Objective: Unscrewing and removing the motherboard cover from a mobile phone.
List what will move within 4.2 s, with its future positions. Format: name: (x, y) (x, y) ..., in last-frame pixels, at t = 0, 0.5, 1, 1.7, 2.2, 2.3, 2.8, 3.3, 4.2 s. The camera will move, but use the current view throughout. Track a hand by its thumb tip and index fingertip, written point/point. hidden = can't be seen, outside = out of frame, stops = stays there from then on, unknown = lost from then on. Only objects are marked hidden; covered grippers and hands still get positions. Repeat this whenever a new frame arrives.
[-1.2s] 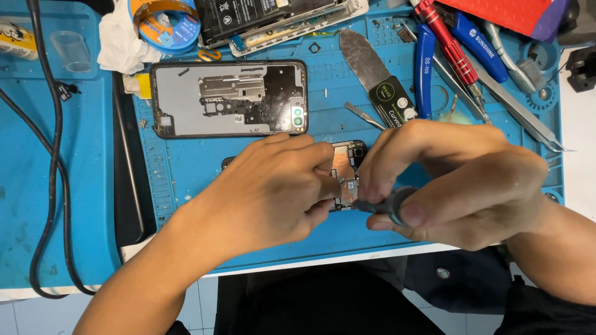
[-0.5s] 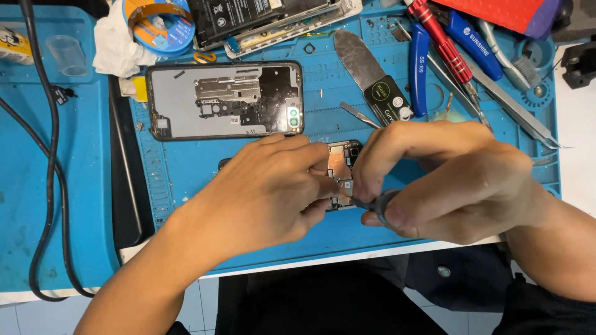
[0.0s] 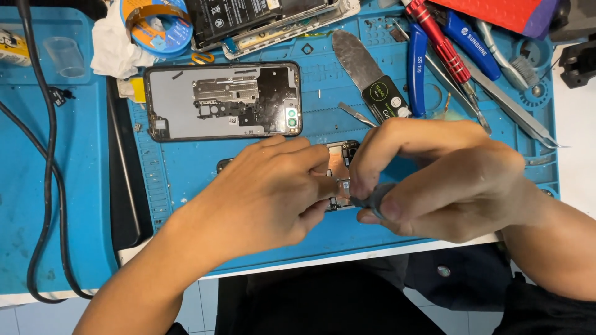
gray precision screwdriver: (374, 202) (384, 230) (379, 225) (423, 97) (407, 76) (408, 75) (420, 79) (406, 87) hidden
opened phone with exposed motherboard and yellow-edged battery: (291, 180) (291, 180) (291, 180) (291, 180) (291, 180) (295, 181) (310, 171) (324, 178) (312, 157)
left hand: (328, 202)/(326, 195) (341, 200)/(330, 202) (346, 198)/(336, 197) (336, 224)/(305, 157) (330, 218)/(307, 154) (329, 217)/(307, 152) (353, 200)/(311, 146) (351, 156)/(354, 122) (325, 151)/(360, 115)
right hand: (367, 220)/(389, 211) (388, 248)/(397, 250) (386, 253)/(386, 246) (426, 82)/(429, 53) (395, 66)/(394, 37) (394, 64)/(394, 35) (407, 64)/(395, 9) (394, 93)/(381, 47) (376, 92)/(375, 87)

